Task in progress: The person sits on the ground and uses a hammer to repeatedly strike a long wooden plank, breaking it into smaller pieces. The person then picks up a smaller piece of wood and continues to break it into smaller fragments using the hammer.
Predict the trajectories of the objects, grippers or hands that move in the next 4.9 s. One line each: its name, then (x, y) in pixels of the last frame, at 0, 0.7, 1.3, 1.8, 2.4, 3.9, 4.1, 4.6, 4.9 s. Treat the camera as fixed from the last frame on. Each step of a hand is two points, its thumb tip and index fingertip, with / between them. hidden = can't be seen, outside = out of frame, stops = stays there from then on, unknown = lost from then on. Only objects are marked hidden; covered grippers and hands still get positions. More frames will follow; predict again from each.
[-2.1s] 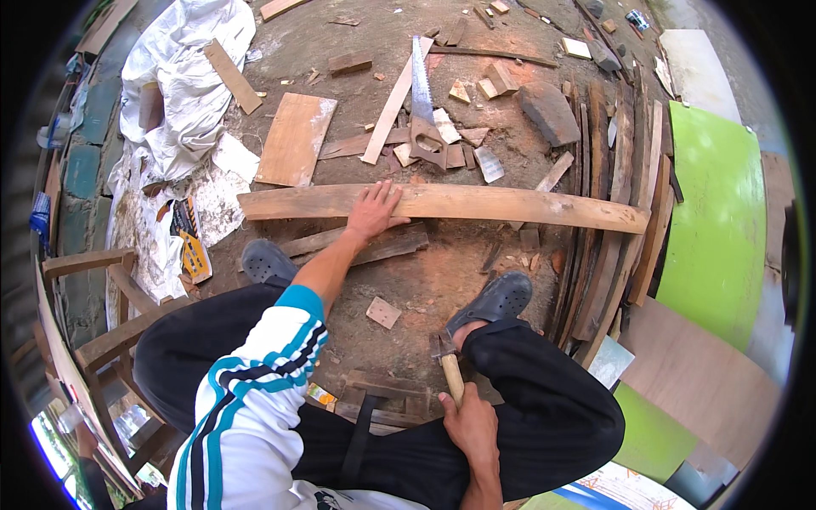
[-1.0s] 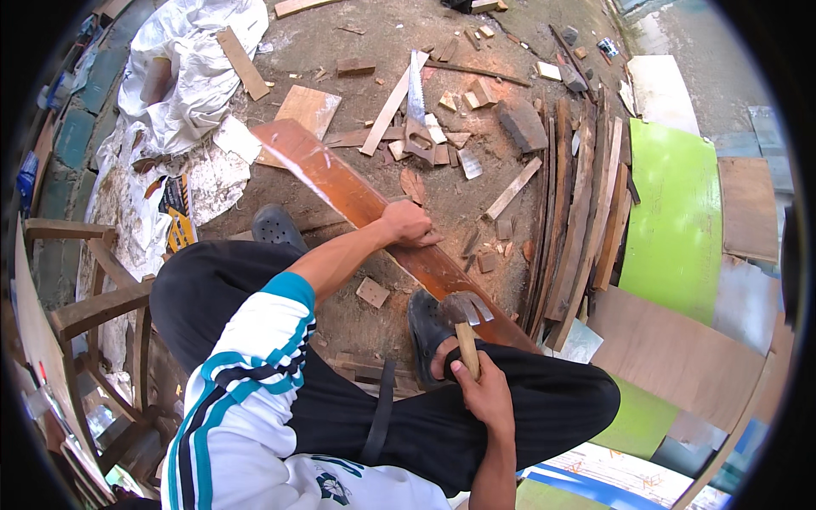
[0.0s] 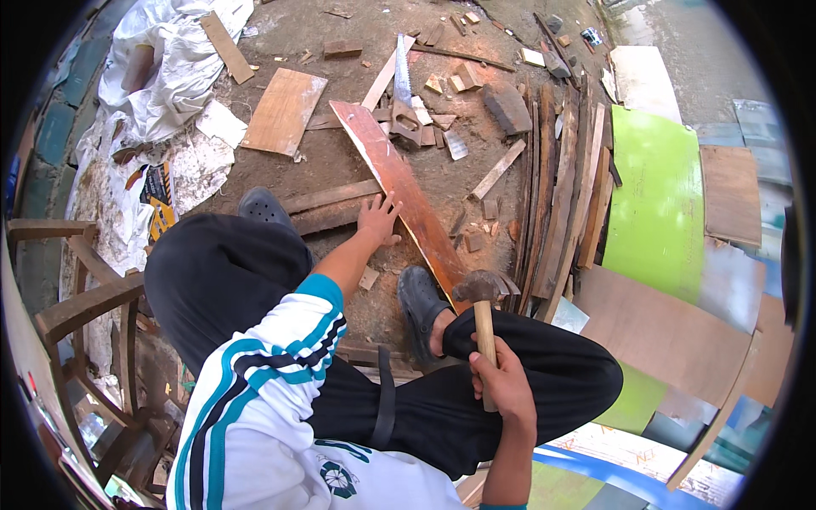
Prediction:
claw hammer with wooden handle: (485, 328) (432, 247) (416, 211) (407, 185) (404, 165) (400, 177) (397, 174) (412, 180) (409, 191)
left hand: (396, 239)/(397, 202) (371, 216)/(342, 180) (372, 225)/(343, 185) (375, 227)/(343, 188) (377, 225)/(346, 187) (376, 185)/(341, 173) (375, 161)/(352, 154) (373, 157)/(357, 158) (371, 159)/(355, 160)
right hand: (470, 354)/(470, 343) (451, 257)/(444, 249) (406, 216)/(414, 215) (389, 163)/(397, 175) (392, 143)/(399, 152) (386, 152)/(390, 161) (383, 152)/(387, 161) (424, 151)/(428, 162) (430, 158)/(430, 168)

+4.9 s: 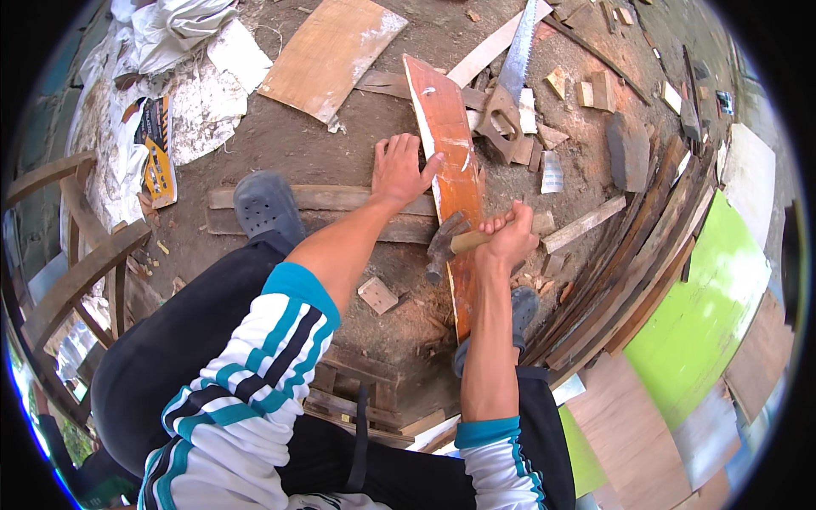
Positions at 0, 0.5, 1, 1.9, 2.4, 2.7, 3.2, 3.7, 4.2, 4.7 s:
long reddish-brown wooden plank: (460, 208) (460, 208) (460, 208) (460, 208) (460, 208) (460, 208) (460, 208) (460, 208) (460, 208) (460, 239)
claw hammer with wooden handle: (472, 238) (476, 227) (506, 261) (476, 284) (461, 217) (463, 231) (473, 224) (479, 235) (465, 235) (481, 245)
right hand: (518, 203)/(512, 220) (530, 192)/(522, 206) (549, 259)/(543, 266) (469, 283)/(464, 286) (461, 238)/(471, 229) (462, 253)/(474, 251) (474, 234)/(481, 247) (470, 243)/(468, 256) (451, 240)/(450, 255) (485, 249)/(472, 268)

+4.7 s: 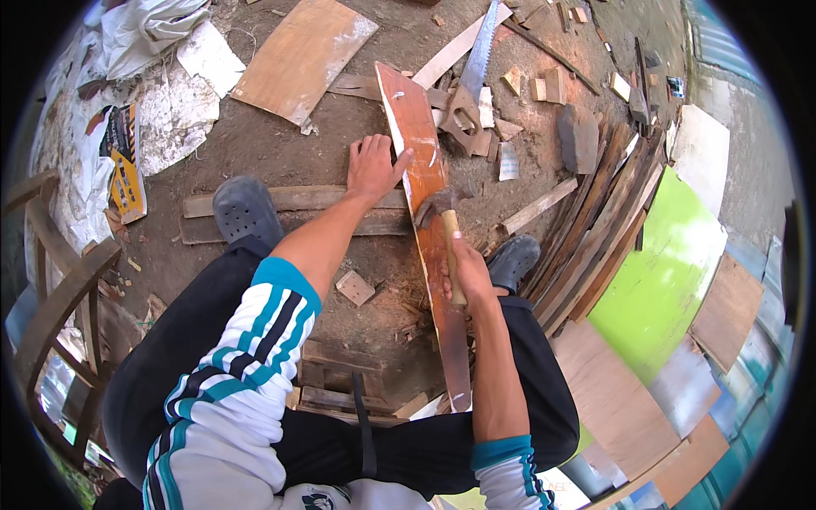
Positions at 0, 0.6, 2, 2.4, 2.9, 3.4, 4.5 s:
long reddish-brown wooden plank: (432, 227) (449, 249) (436, 451) outside outside (449, 496) (446, 486)
claw hammer with wooden handle: (450, 231) (478, 319) (463, 356) (493, 409) (453, 404) (434, 401) (540, 401)
left hand: (411, 153)/(388, 148) (409, 150)/(378, 140) (239, 244)/(343, 210) (347, 268)/(376, 289) (332, 293)/(347, 313) (340, 288)/(340, 315) (383, 240)/(425, 225)
right hand: (454, 234)/(442, 252) (466, 329)/(459, 330) (435, 390)/(456, 367) (478, 433)/(491, 396) (458, 431)/(462, 391) (448, 424)/(449, 393) (518, 435)/(527, 386)

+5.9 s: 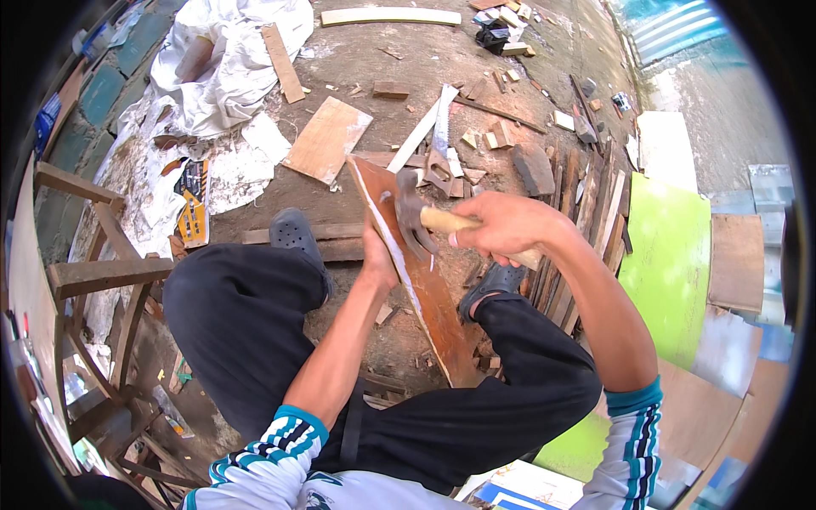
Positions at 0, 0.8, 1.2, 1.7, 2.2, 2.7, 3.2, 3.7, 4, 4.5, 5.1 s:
long reddish-brown wooden plank: (421, 268) (398, 275) (402, 278) (411, 254) (434, 203) (392, 206) (387, 240) (408, 260) stops
claw hammer with wooden handle: (442, 222) (507, 296) (484, 310) (481, 300) (505, 251) (515, 255) (495, 275) (470, 291) (430, 258) (407, 237) (412, 291)
left hand: (365, 197)/(419, 196) (351, 190)/(363, 192) (354, 180)/(354, 177) (360, 124)/(373, 127) (427, 210)/(441, 213) (367, 168)/(374, 181) (375, 208)/(373, 229) (388, 284)/(376, 271) (368, 258)/(370, 230) (358, 224)/(382, 195) (362, 218)/(383, 195)
right hand: (456, 242)/(460, 236) (501, 316)/(517, 287) (480, 333)/(491, 328) (459, 328)/(473, 313) (474, 275)/(491, 273) (493, 275)/(502, 276) (482, 296)/(490, 292) (467, 307)/(467, 306) (425, 272)/(428, 276) (403, 249)/(413, 238) (411, 301)/(418, 294)

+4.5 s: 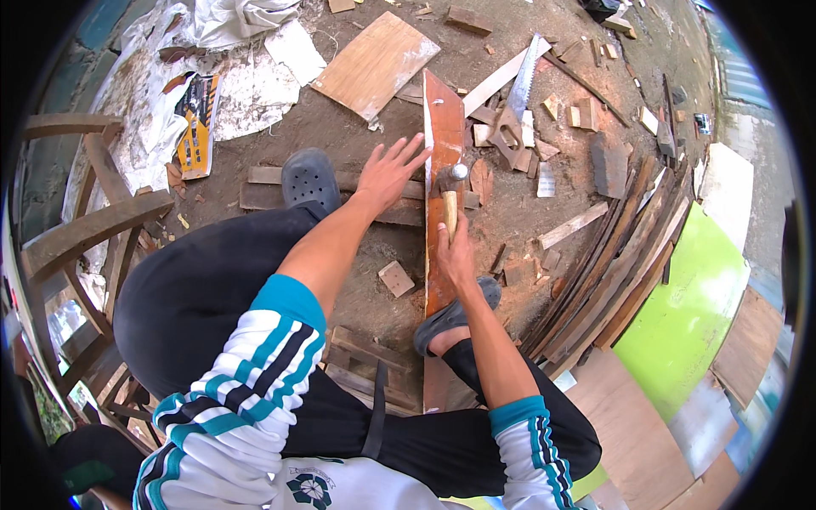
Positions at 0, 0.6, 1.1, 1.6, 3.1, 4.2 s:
claw hammer with wooden handle: (450, 208) (440, 272) (452, 221) (446, 185) (454, 286) (447, 217)
right hand: (442, 223)/(456, 210) (436, 285)/(446, 275) (442, 235)/(453, 233) (439, 201)/(451, 201) (450, 299)/(462, 306) (441, 231)/(454, 242)

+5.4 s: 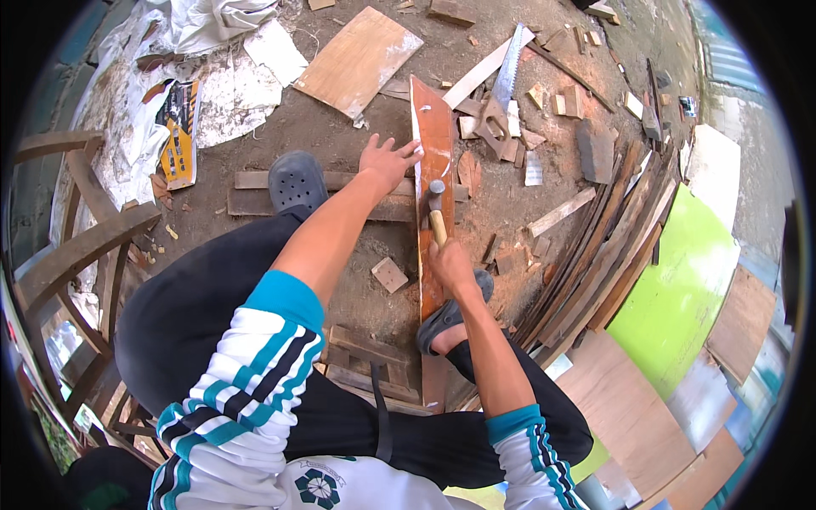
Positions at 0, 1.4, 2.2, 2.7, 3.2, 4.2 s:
claw hammer with wooden handle: (437, 224) (467, 224) (450, 221) (445, 206) (461, 209) (477, 246)
right hand: (434, 239)/(445, 251) (477, 226)/(470, 213) (455, 189)/(455, 205) (458, 162)/(453, 174) (489, 180)/(482, 192) (501, 251)/(486, 244)

